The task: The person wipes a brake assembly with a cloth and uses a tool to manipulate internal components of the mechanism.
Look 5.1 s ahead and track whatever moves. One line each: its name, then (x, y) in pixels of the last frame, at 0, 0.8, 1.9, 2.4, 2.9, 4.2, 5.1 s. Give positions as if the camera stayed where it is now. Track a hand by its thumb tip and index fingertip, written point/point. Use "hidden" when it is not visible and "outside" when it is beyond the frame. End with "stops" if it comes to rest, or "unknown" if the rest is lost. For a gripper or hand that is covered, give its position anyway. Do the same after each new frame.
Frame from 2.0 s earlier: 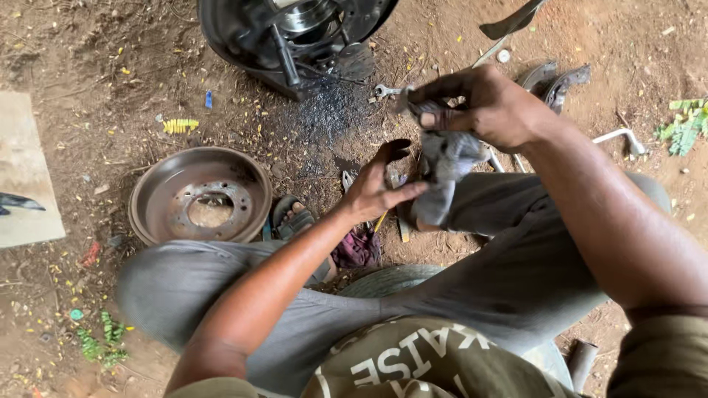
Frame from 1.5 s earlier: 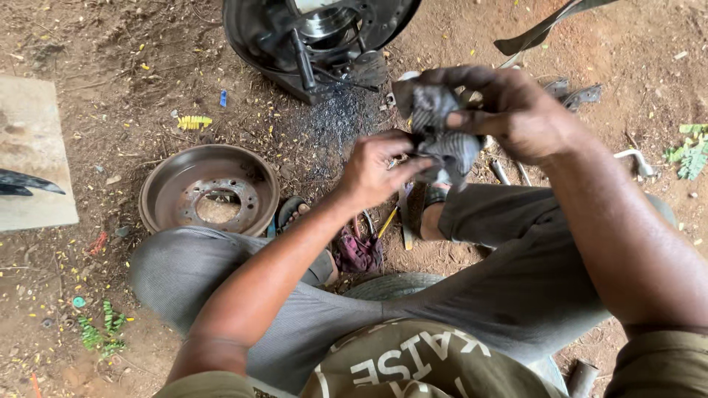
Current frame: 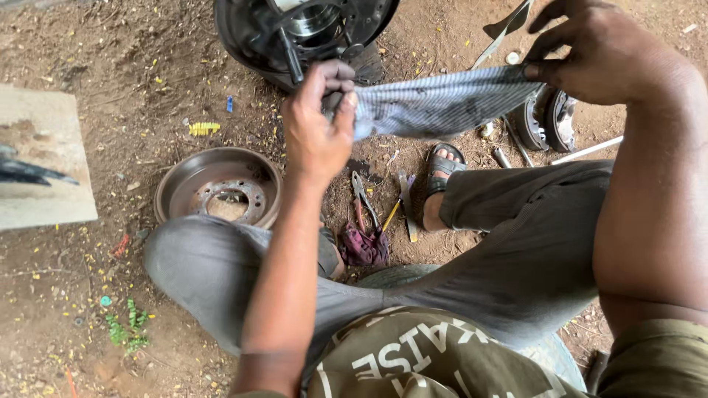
blue-gray striped cloth: (437, 104) (401, 88) (439, 140) (456, 129) (460, 121) (386, 152) (340, 160)
left hand: (350, 92)/(345, 69) (326, 105)/(326, 100) (414, 180)/(414, 171) (417, 140)/(417, 119) (448, 139)/(427, 103) (381, 144)/(393, 125) (374, 128)/(374, 118)
right hand: (536, 67)/(536, 39) (487, 40)/(478, 30) (461, 92)/(456, 76) (469, 88)/(464, 66) (481, 152)/(455, 53) (420, 150)/(413, 127) (406, 143)/(395, 122)

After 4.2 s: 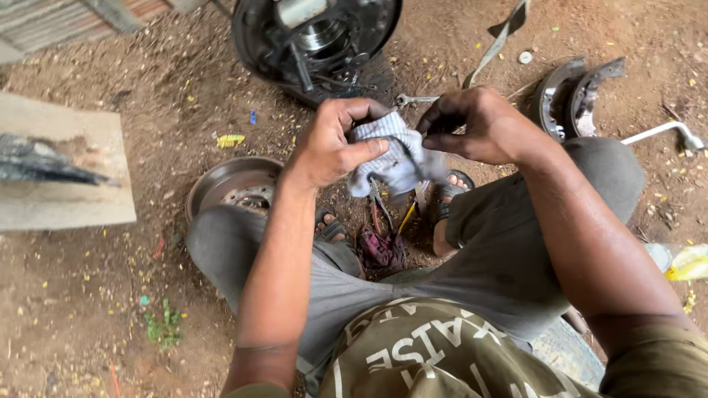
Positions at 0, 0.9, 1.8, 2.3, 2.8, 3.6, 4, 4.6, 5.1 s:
blue-gray striped cloth: (393, 155) (348, 163) (451, 126) (396, 171) (439, 17) (399, 10) (398, 13) (397, 2) outside
left hand: (387, 146)/(398, 128) (381, 131)/(381, 122) (344, 111)/(340, 113) (375, 154)/(371, 114) (317, 67)/outside (328, 51)/outside (329, 51)/outside (333, 53)/outside (334, 51)/outside
right hand: (428, 151)/(420, 129) (415, 145)/(403, 124) (454, 113)/(453, 111) (371, 145)/(373, 151) (398, 43)/outside (404, 52)/(391, 20) (397, 47)/(381, 29) (396, 43)/(385, 26) (396, 43)/(389, 23)

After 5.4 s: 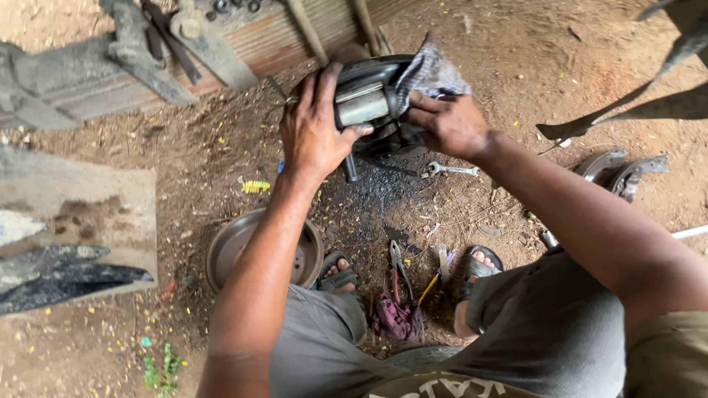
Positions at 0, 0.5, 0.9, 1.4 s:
blue-gray striped cloth: (429, 80) (385, 66) (410, 67) (465, 115)
right hand: (421, 127)/(411, 111) (369, 146)/(370, 117) (411, 117)/(411, 85) (463, 109)/(467, 98)

